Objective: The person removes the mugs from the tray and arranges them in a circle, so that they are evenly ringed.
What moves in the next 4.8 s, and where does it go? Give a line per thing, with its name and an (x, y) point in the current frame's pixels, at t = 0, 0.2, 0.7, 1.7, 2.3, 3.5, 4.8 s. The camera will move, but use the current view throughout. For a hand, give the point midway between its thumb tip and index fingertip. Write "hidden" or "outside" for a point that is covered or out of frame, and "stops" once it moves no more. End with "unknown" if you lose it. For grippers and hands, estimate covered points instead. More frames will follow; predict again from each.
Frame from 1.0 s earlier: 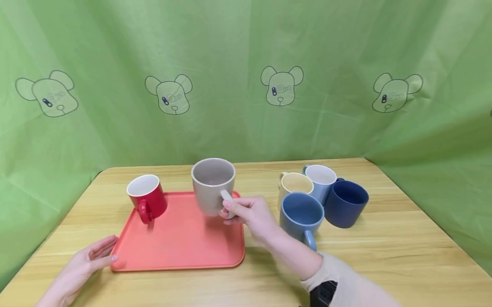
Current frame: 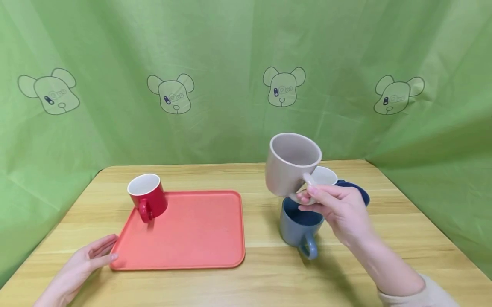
gray mug: (292, 165) (310, 164) (353, 168) (392, 210) (375, 233) hidden (372, 234)
right hand: (316, 190) (334, 189) (378, 195) (418, 241) (399, 259) unknown

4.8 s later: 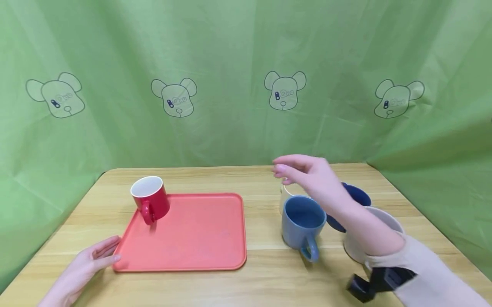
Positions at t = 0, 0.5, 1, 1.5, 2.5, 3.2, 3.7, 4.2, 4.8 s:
red mug with white interior: (150, 198) (150, 198) (150, 198) (150, 198) (150, 207) (151, 220) (161, 219) (198, 207) (261, 194)
right hand: (286, 165) (210, 181) (178, 200) (161, 217) (161, 224) (165, 233) (180, 240) (219, 236) (286, 227)

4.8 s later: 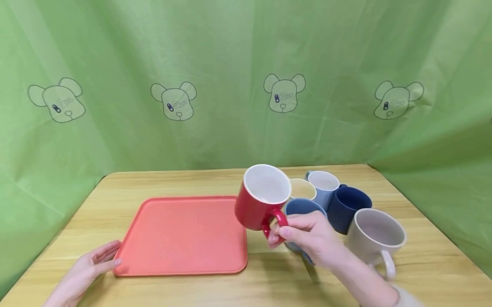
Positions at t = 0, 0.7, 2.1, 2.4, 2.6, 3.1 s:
red mug with white interior: (261, 197) (332, 193) (357, 237) (351, 243) (347, 247) (344, 254)
right hand: (286, 230) (359, 230) (384, 270) (376, 274) (371, 277) (364, 281)

